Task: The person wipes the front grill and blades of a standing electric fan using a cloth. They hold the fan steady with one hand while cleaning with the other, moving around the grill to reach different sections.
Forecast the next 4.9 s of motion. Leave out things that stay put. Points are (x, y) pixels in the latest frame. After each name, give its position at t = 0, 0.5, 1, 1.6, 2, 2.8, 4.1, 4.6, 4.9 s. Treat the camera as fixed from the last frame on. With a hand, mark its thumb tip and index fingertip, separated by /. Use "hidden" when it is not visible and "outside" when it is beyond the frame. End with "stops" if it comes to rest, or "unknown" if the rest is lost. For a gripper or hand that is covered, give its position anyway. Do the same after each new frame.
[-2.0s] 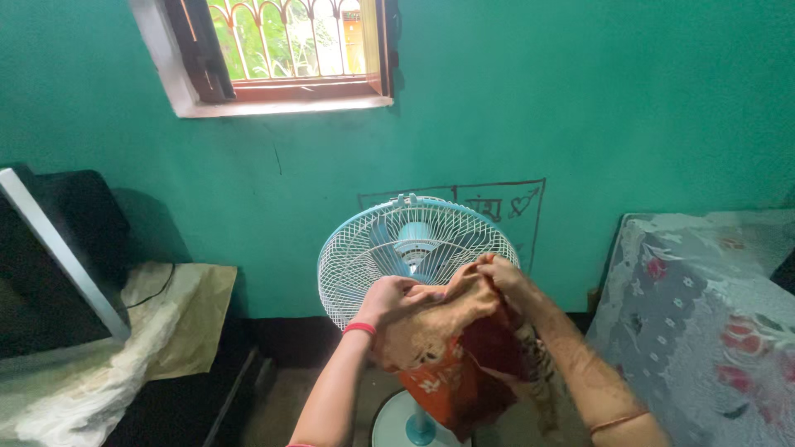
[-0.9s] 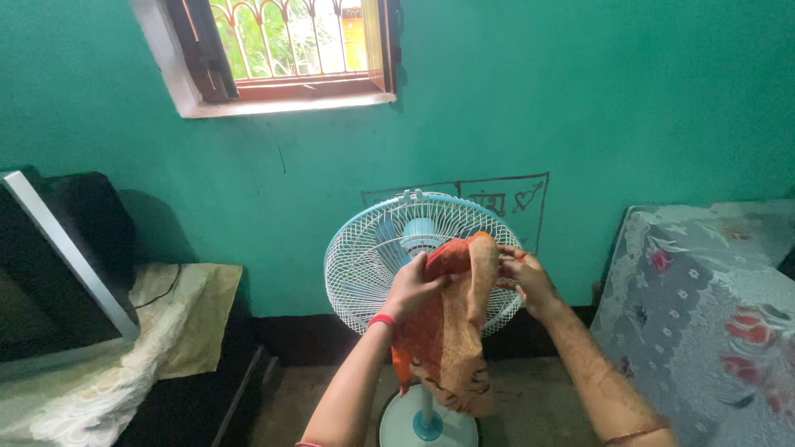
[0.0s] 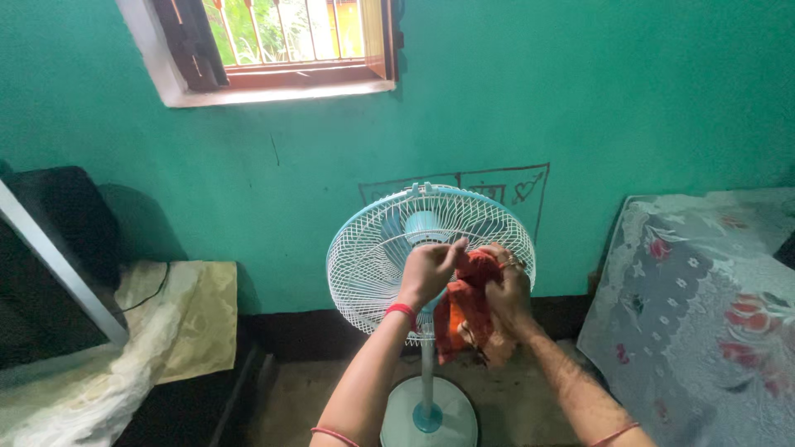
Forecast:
orange and red patterned cloth: (472, 308) (472, 269) (472, 266) (450, 274) (465, 254) (457, 257) (473, 258) (479, 252) (482, 254)
left hand: (463, 245)/(463, 256) (443, 225)/(420, 188) (436, 213)/(422, 183) (429, 208)/(414, 188) (420, 202)/(419, 196) (414, 208)/(413, 196) (424, 202)/(414, 196) (422, 199)/(413, 196) (420, 198)/(418, 200)
right hand: (494, 278)/(481, 248) (485, 212)/(484, 193) (467, 205)/(476, 184) (448, 232)/(451, 198) (468, 199)/(453, 174) (426, 198)/(421, 190) (495, 191)/(496, 174) (449, 204)/(431, 193) (456, 206)/(434, 198)

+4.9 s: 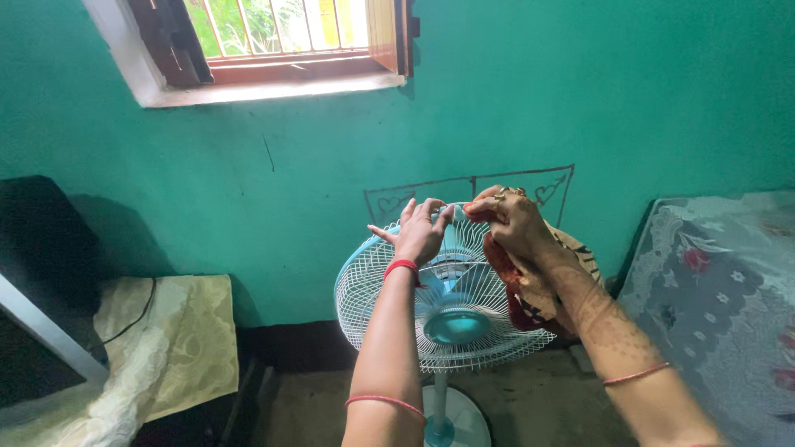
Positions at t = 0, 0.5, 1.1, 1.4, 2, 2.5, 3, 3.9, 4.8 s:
orange and red patterned cloth: (528, 279) (539, 293) (551, 301) (554, 306) (561, 316) (564, 319) (566, 328) (567, 311) (545, 360)
left hand: (451, 210)/(446, 210) (449, 207)/(445, 209) (499, 216)/(483, 215) (499, 213)/(485, 216) (499, 216)/(488, 217) (495, 215)/(490, 217) (496, 218)/(487, 217) (553, 280)/(540, 225) (557, 276)/(541, 225)
right hand: (495, 221)/(469, 211) (526, 224)/(501, 212) (539, 238)/(521, 225) (545, 238)/(531, 226) (557, 248)/(546, 235) (563, 256)/(552, 240) (566, 261)/(555, 244) (560, 272)/(561, 257) (552, 326)/(553, 303)

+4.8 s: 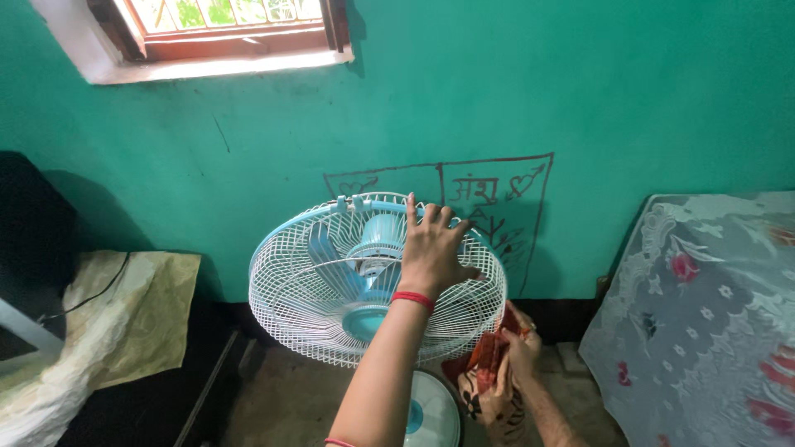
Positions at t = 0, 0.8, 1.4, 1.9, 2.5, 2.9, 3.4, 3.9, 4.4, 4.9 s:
orange and red patterned cloth: (491, 366) (475, 375) (516, 359) (502, 340) (464, 355) (410, 345) (372, 326) (362, 312) (345, 335) (337, 353)
left hand: (480, 282)/(468, 224) (479, 285)/(465, 229) (482, 288)/(469, 227) (443, 267)/(436, 219) (380, 270)/(359, 226) (328, 268)/(308, 230) (316, 262)/(303, 226) (302, 262)/(301, 220) (299, 265)/(309, 233) (305, 267)/(317, 238)
right hand: (504, 331)/(508, 305) (495, 330)/(502, 311) (547, 313)/(549, 302) (506, 255)/(511, 223) (438, 261)/(430, 235) (395, 252)/(388, 226) (358, 236)/(354, 214) (331, 242)/(321, 216) (337, 256)/(338, 231) (355, 282)/(351, 232)

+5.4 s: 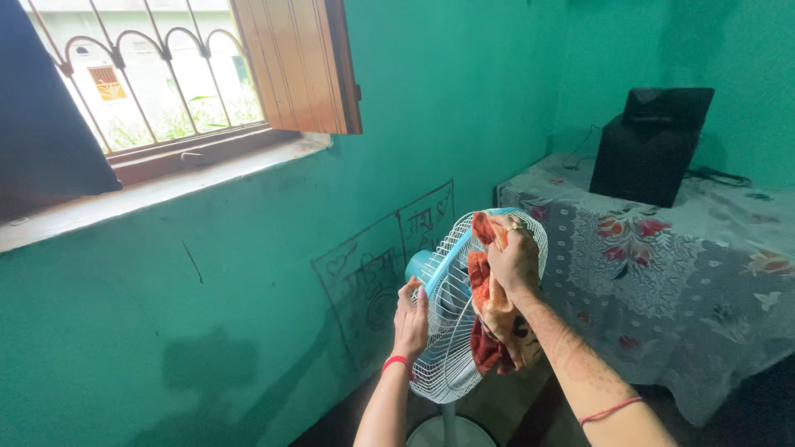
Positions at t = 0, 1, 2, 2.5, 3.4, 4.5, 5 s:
orange and red patterned cloth: (497, 308) (489, 321) (456, 373) (430, 356) (488, 384) (469, 283) (451, 315)
left hand: (420, 291)/(416, 284) (414, 293)/(422, 288) (392, 303)/(391, 290) (411, 314)/(419, 310) (503, 392)/(454, 335) (371, 341)/(394, 346) (362, 335)/(391, 357)
right hand: (496, 241)/(491, 218) (433, 293)/(421, 274) (437, 341)/(410, 316) (419, 359)/(452, 298) (494, 319)/(486, 320) (458, 288)/(457, 275) (414, 317)/(406, 296)

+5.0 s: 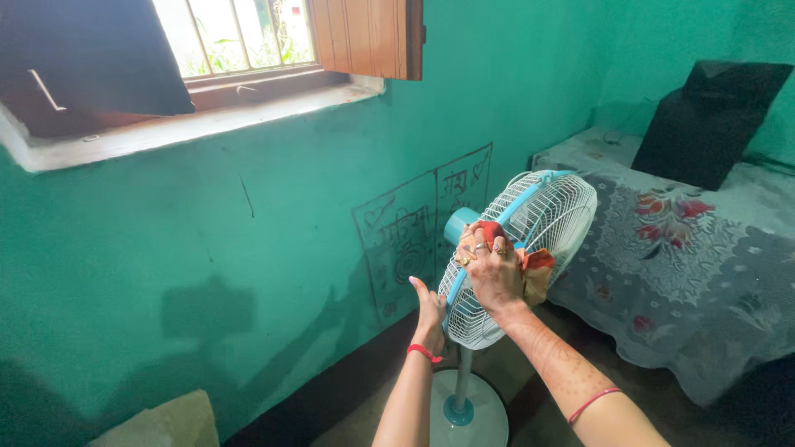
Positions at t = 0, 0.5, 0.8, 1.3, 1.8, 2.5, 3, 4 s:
orange and red patterned cloth: (512, 258) (495, 302) (493, 313) (492, 328) (489, 345) (484, 352) (554, 371) (555, 287)
left hand: (413, 277)/(435, 301) (396, 281)/(425, 294) (394, 281)/(425, 290) (413, 301)/(441, 298) (412, 319)/(429, 323) (414, 325)/(429, 332) (431, 299)/(419, 296) (524, 248)/(508, 237)
right hand: (474, 259)/(468, 239) (459, 307)/(449, 282) (457, 320)/(446, 297) (452, 333)/(443, 310) (454, 355)/(446, 333) (458, 368)/(450, 351) (526, 387)/(513, 375) (563, 251)/(555, 239)

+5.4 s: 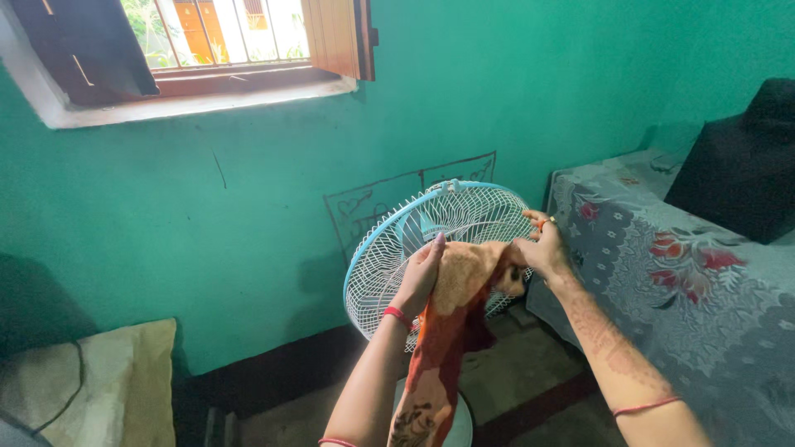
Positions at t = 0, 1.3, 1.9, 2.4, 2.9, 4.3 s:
orange and red patterned cloth: (453, 317) (491, 302) (472, 306) (480, 293) (478, 278) (471, 283)
left hand: (441, 239)/(457, 252) (471, 269)/(478, 267) (443, 231)/(459, 234) (455, 220)/(434, 208) (446, 204)/(428, 205) (449, 195)/(429, 202)
right hand: (517, 236)/(523, 211) (514, 212)/(499, 219) (468, 254)/(457, 248) (489, 208)/(498, 206) (472, 198)/(482, 184) (460, 216)/(462, 209)

